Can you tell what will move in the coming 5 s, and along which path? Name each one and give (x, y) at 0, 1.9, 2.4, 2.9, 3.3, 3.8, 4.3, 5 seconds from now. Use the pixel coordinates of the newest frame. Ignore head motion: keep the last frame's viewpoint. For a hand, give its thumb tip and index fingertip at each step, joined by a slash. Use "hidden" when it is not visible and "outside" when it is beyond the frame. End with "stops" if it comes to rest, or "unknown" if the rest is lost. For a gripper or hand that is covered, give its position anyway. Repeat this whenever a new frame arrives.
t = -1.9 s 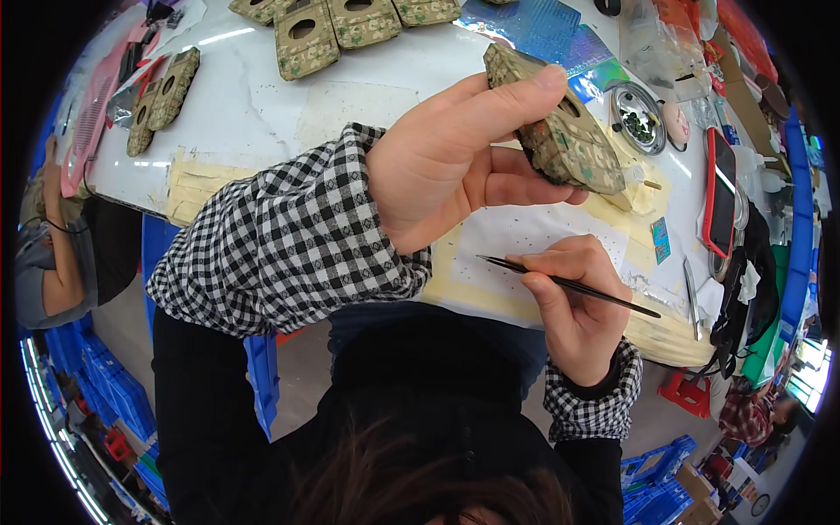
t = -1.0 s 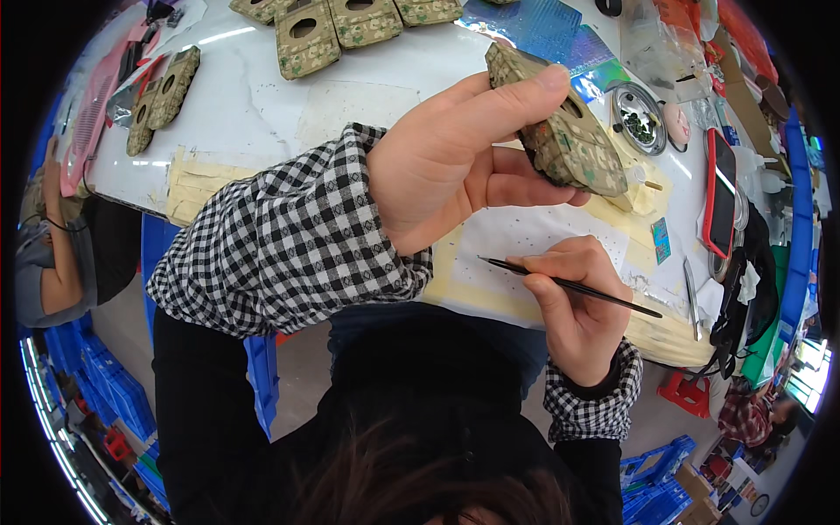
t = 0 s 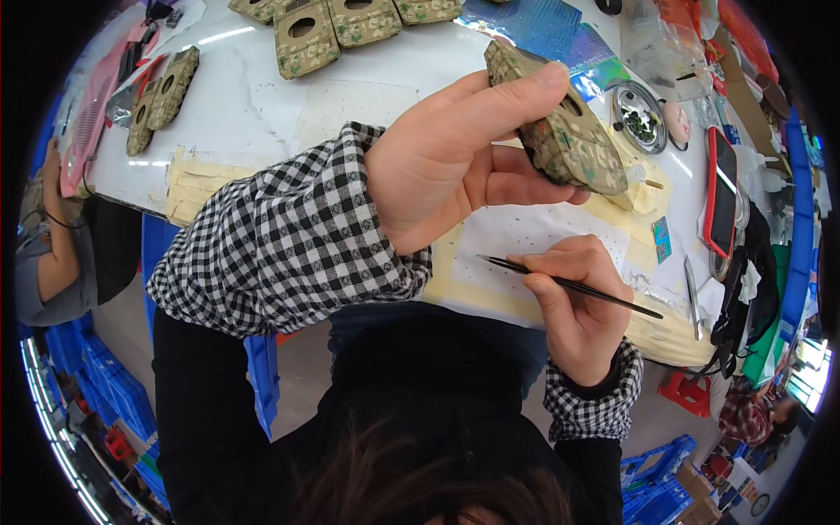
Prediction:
camouflage model tank hull: (558, 121) (559, 121) (556, 119) (556, 143) (552, 150) (548, 149) stops
black tweezers: (572, 285) (571, 286) (579, 285) (706, 280) (694, 245) (688, 240) stops
left hand: (557, 62)/(589, 117) (555, 62)/(589, 117) (557, 61)/(587, 113) (552, 103)/(546, 86) (553, 131)/(544, 94) stops
right hand: (518, 282)/(532, 265) (519, 283)/(531, 266) (528, 279)/(540, 264) (677, 262)/(685, 249) (643, 218)/(649, 204) (637, 213)/(640, 200) stops

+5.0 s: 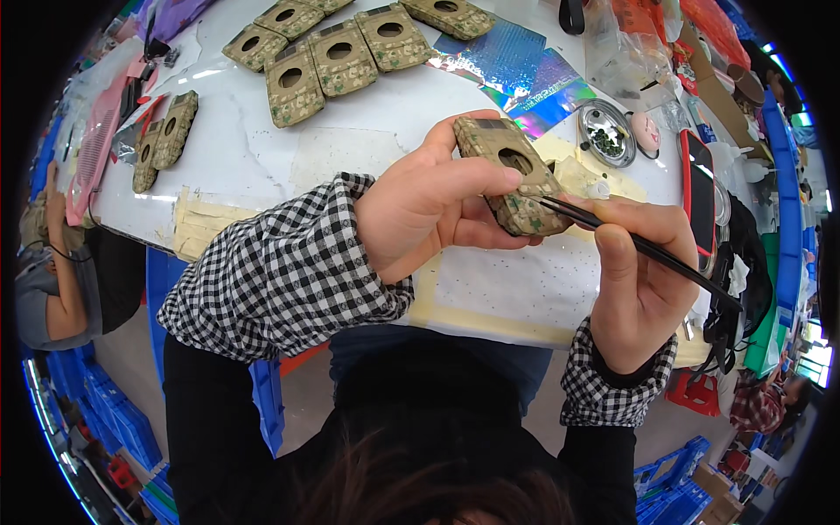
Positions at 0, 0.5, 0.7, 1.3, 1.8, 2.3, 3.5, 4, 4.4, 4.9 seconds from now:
black tweezers: (643, 245) (643, 253) (643, 254) (635, 264) (630, 269) (624, 273) (620, 275) (627, 267) (636, 261) (699, 270)
left hand: (513, 166)/(509, 124) (506, 173)/(503, 120) (506, 186)/(500, 120) (504, 189)/(498, 117) (509, 193)/(494, 117) (507, 194)/(493, 116) (498, 196)/(499, 113) (498, 192)/(498, 115) (498, 187)/(500, 117) (494, 149)/(499, 112)
right hand: (592, 232)/(603, 213) (593, 242)/(606, 219) (594, 245)/(608, 224) (574, 254)/(593, 227) (564, 259)/(589, 229) (555, 259)/(582, 228) (546, 261)/(579, 230) (564, 259)/(591, 228) (580, 257)/(603, 226) (685, 258)/(682, 227)

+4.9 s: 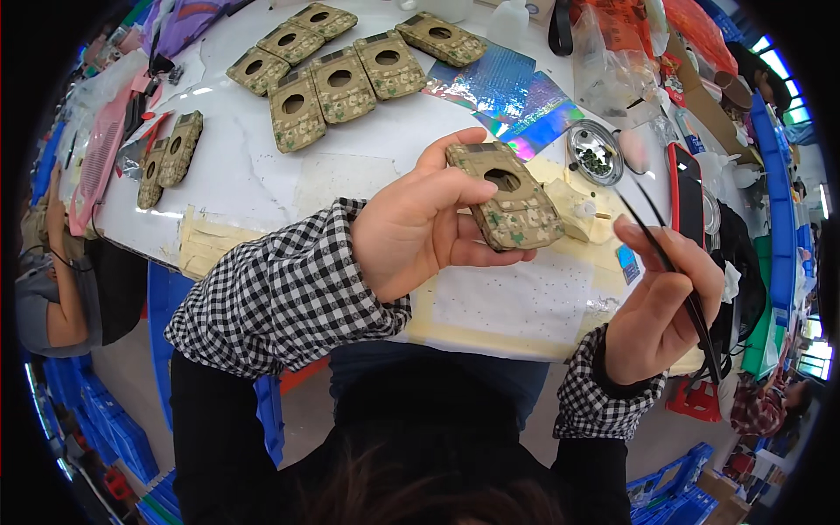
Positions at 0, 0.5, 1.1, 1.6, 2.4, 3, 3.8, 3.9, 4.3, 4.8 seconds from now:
camouflage model tank hull: (505, 196) (510, 194) (517, 210) (520, 216) (517, 211) (504, 191) stops
black tweezers: (679, 280) (635, 259) (653, 278) (631, 265) (680, 269) (657, 282) (613, 317) stops
wooden-handled glue needle: (601, 215) (601, 215) (609, 246) (588, 231) (650, 233) (597, 216) stops
left hand: (483, 177)/(488, 139) (487, 178)/(492, 147) (496, 190)/(501, 159) (493, 186)/(511, 159) (499, 194)/(502, 158) (476, 166)/(496, 135) stops
right hand: (663, 270)/(661, 240) (606, 228)/(621, 212) (608, 248)/(619, 226) (588, 233)/(592, 221) (651, 233)/(651, 222) (646, 267)/(671, 220) (576, 311)/(575, 303) (576, 310)/(575, 303) (574, 311)/(573, 305) (574, 314)/(575, 310)

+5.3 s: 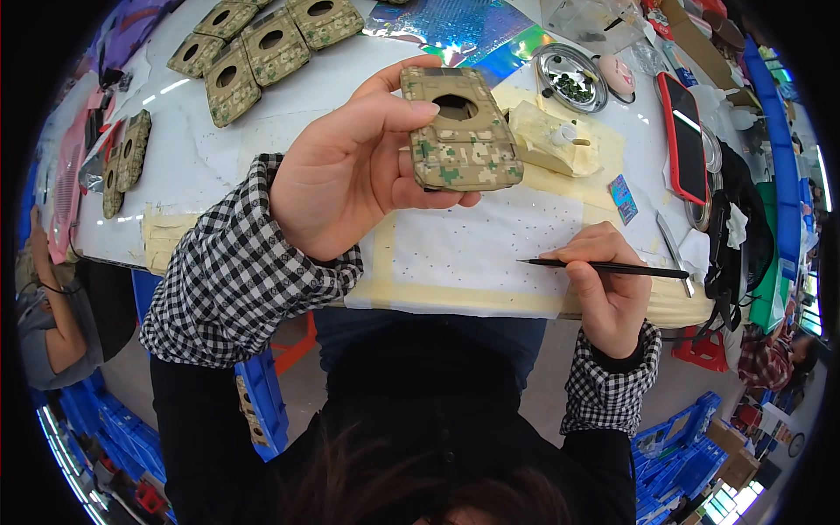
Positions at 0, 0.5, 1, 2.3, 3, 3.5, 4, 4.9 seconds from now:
camouflage model tank hull: (459, 129) (460, 129) (461, 127) (478, 173) stops
black tweezers: (605, 268) (605, 268) (606, 268) (616, 185) (606, 176) (625, 196) (615, 178) (609, 170)
left hand: (410, 99)/(451, 63) (410, 101)/(450, 65) (410, 100)/(450, 64) (446, 152)/(479, 101) unknown

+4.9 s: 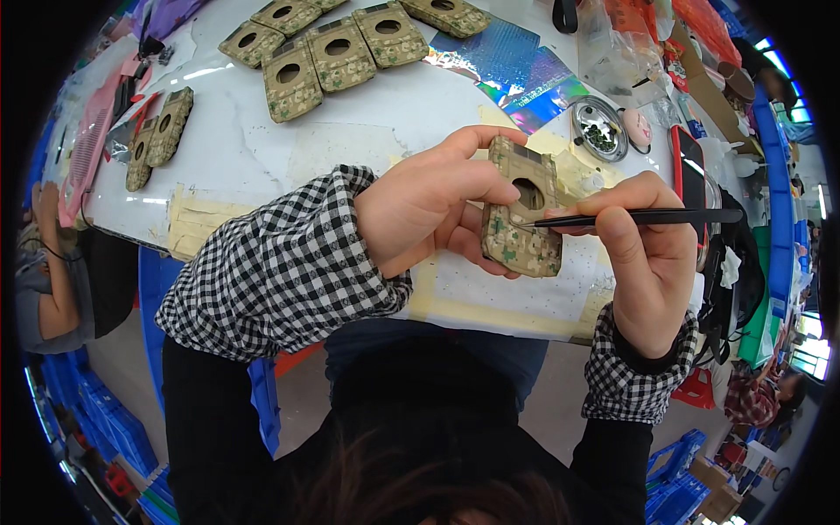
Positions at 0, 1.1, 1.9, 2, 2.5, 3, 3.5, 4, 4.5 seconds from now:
black tweezers: (634, 218) hidden (631, 227) (631, 227) (649, 251) (628, 275) (624, 278) (633, 271) (633, 273)

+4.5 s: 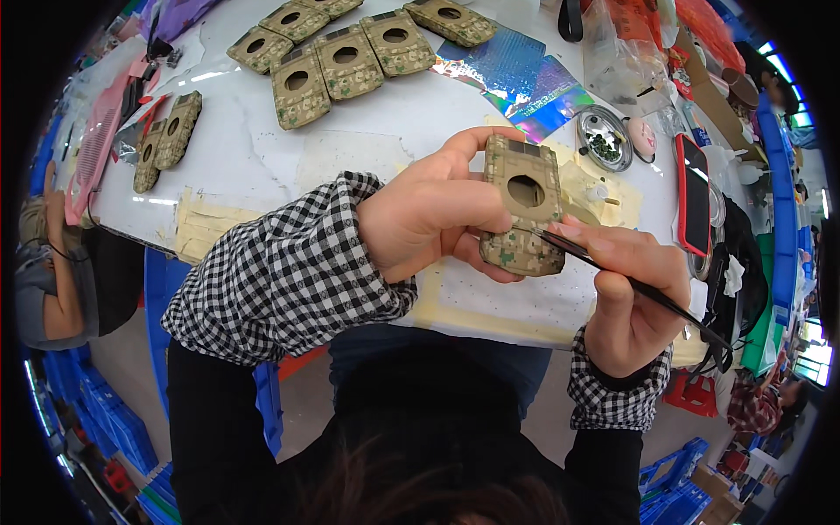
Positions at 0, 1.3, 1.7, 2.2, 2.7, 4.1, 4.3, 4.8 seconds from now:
right hand: (580, 278)/(595, 246) (554, 288)/(578, 247) (551, 281)/(574, 245) unknown

